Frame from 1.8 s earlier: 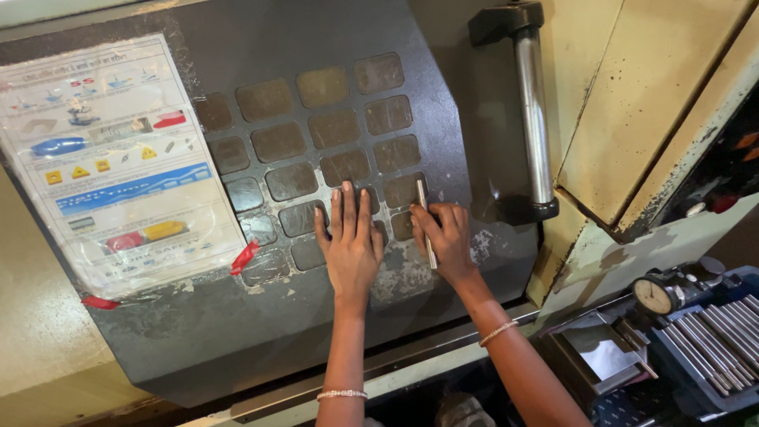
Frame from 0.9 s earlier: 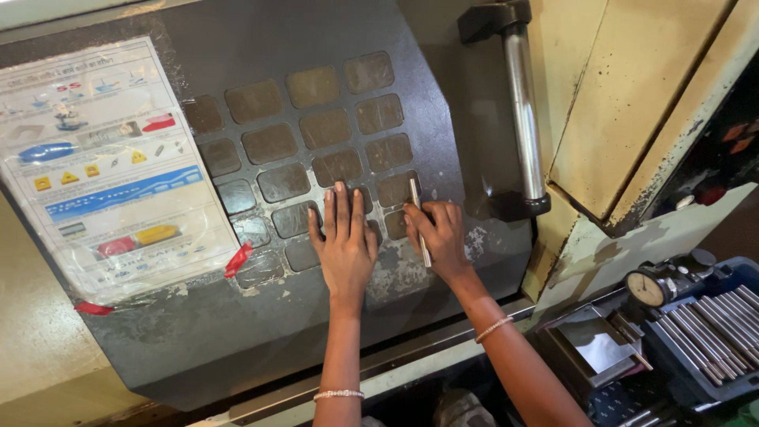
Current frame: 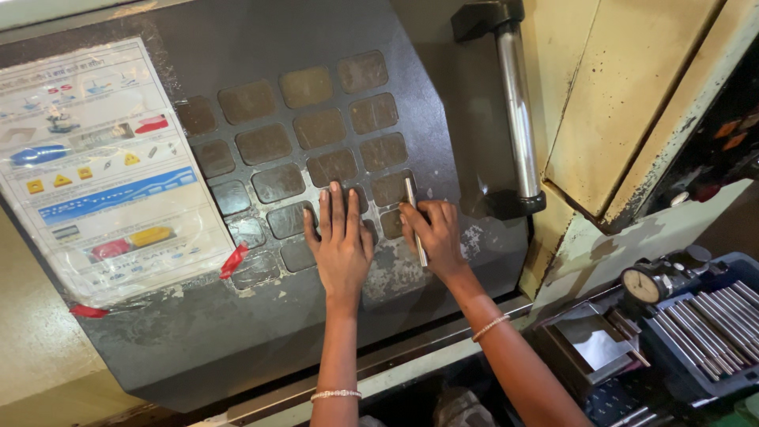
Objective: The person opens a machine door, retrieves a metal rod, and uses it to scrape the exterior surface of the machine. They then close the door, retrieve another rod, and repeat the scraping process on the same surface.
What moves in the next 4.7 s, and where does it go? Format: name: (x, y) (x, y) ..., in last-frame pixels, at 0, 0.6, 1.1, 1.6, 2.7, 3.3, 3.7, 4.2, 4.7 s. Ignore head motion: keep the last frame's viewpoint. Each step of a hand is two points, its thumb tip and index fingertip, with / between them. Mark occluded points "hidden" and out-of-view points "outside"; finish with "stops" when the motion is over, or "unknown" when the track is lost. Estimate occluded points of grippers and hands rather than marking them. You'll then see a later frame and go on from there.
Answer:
steel rod: (416, 222) (417, 220) (417, 221) (534, 282) (626, 384) (625, 380) (614, 378) (606, 374) (613, 369)
left hand: (360, 223)/(352, 191) (357, 223)/(351, 190) (360, 224)/(352, 192) (361, 225)/(352, 191) (552, 138)/(539, 156) (544, 140)/(531, 152) (545, 143)/(535, 153) (545, 142)/(534, 152) (540, 140)/(528, 158)
right hand: (405, 220)/(402, 205) (403, 216)/(402, 199) (406, 214)/(408, 198) (538, 264)/(522, 253) (635, 370)/(604, 357) (632, 366)/(599, 355) (620, 364)/(590, 355) (612, 358)/(584, 351) (619, 354)/(590, 346)

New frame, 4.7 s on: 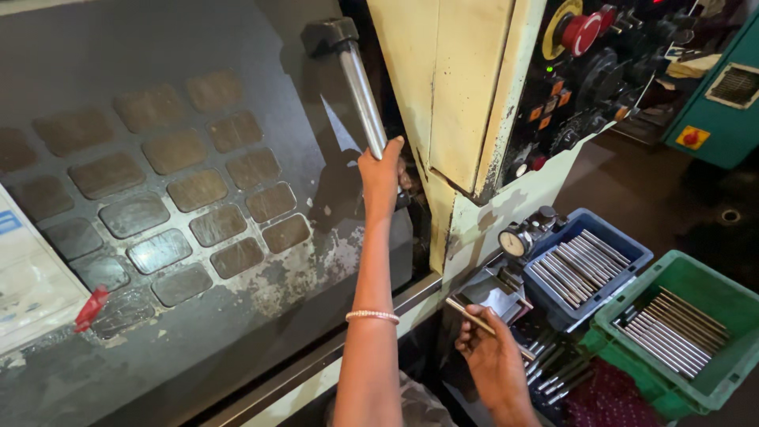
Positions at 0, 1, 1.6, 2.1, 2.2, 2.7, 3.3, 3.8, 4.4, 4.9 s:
grey sliding machine door with handle: (197, 190) (182, 196) (168, 201) (171, 205) (173, 206) (175, 205) (172, 205) (168, 207) (161, 215) (150, 221)
steel rod: (489, 329) (536, 231) (466, 180) (365, 172) (364, 169) (365, 170) (362, 157) (359, 159) stops
steel rod: hidden hidden (390, 134) (362, 154) (364, 152) (372, 150) (382, 146) (385, 159) (383, 162) (380, 165)
left hand: (400, 139)/(394, 156) (358, 158)/(353, 174) (330, 143)/(312, 154) (341, 148)/(322, 165) (343, 148)/(324, 164) (350, 145)/(331, 163) (353, 143)/(332, 160) (355, 142)/(332, 162) (353, 147)/(324, 167) (341, 153)/(317, 175)
right hand: (491, 315)/(470, 313) (518, 236)/(502, 242) (449, 174)/(431, 192) (337, 157)/(332, 166) (347, 149)/(337, 159) (364, 138)/(350, 148) (354, 154)/(359, 153) (354, 164)/(357, 164) (353, 168)/(355, 167) (350, 160)/(354, 164)

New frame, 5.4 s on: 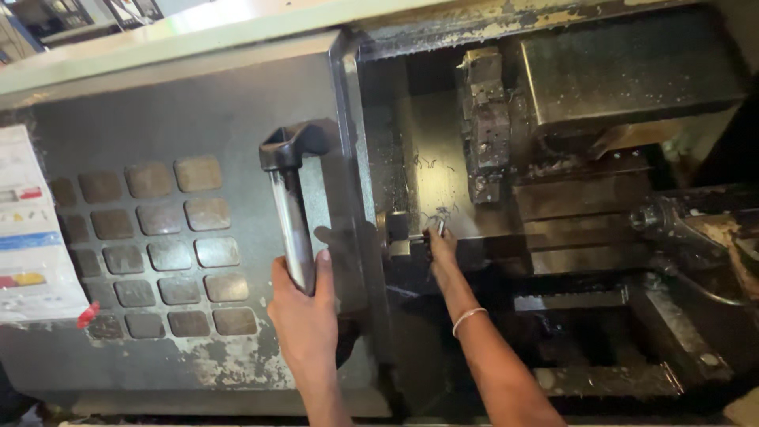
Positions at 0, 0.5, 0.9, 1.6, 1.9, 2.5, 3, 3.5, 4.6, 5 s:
grey sliding machine door with handle: (160, 218) (171, 249) (171, 244) (278, 226) (367, 218) (494, 210) stops
steel rod: (436, 243) (479, 303) (577, 359) outside outside outside outside outside outside outside
left hand: (322, 252)/(306, 269) (328, 265)/(314, 255) (331, 279)/(326, 260) (490, 260)/(475, 248) (637, 247)/(615, 241) outside outside outside outside outside
right hand: (424, 217)/(423, 222) (461, 275)/(461, 274) (534, 327)/(534, 323) (621, 363)/(615, 358) (681, 385)/(693, 390) outside outside outside outside outside

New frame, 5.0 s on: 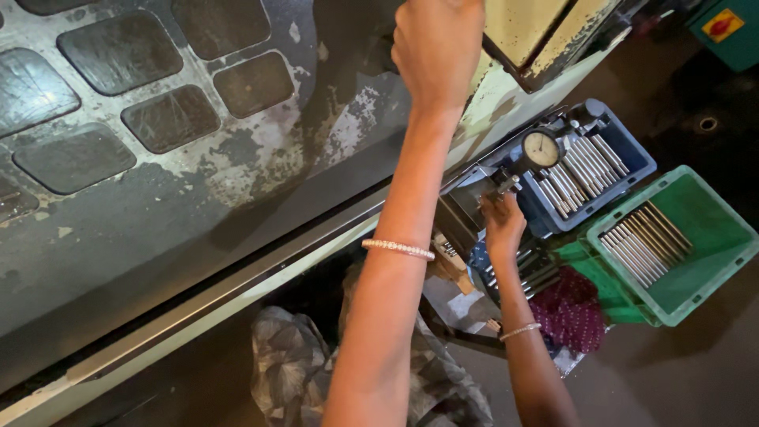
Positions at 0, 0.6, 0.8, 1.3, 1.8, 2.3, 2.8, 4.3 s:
steel rod: (503, 190) (505, 180) (506, 179) (507, 178) (497, 203) (504, 186) (504, 179) (530, 194)
left hand: outside/(451, 4) outside/(450, 17) outside/(449, 11) outside/(447, 0) outside/(447, 11) outside outside outside
right hand: (485, 201)/(490, 193) (490, 192)/(494, 181) (489, 190)/(495, 183) (489, 188)/(494, 180) (477, 216)/(480, 206) (483, 197)/(489, 190) (486, 188)/(492, 180) (515, 180)/(521, 186)

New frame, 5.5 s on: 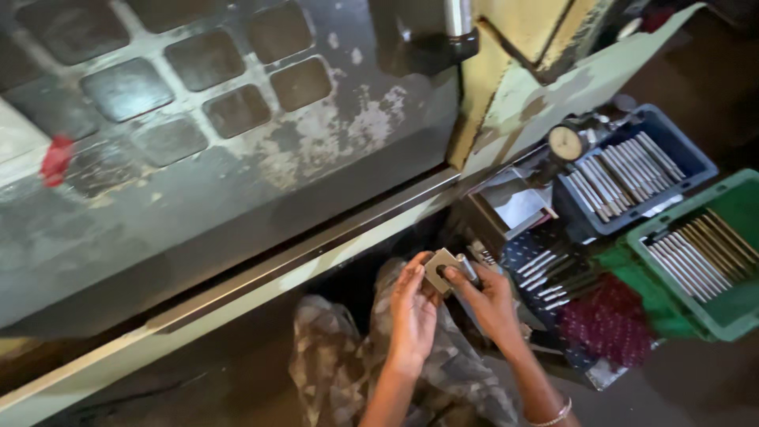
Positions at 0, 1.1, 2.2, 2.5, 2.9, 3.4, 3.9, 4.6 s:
steel rod: (470, 272) (419, 299) (428, 323) (432, 323) (431, 340) (382, 351) (430, 297) (408, 288)
flat metal snap gauge: (441, 270) (414, 313) (426, 328) (427, 324) (420, 328) (341, 314) (345, 296) (383, 347)
flat dark metal gauge: hidden (406, 356) (401, 366) (402, 363) (401, 368) (357, 351) (391, 313) (395, 306)
left hand: (417, 272)/(425, 258) (400, 299)/(418, 311) (415, 303)/(422, 320) (419, 301)/(426, 318) (408, 316)/(416, 330) (318, 304)/(335, 312) (341, 304)/(343, 292) (373, 297)/(390, 314)
right hand: (451, 275)/(450, 272) (434, 305)/(429, 298) (442, 331)/(430, 335) (432, 344)/(428, 322) (420, 356)/(415, 351) (373, 362)/(372, 350) (411, 304)/(410, 304) (419, 299)/(412, 287)

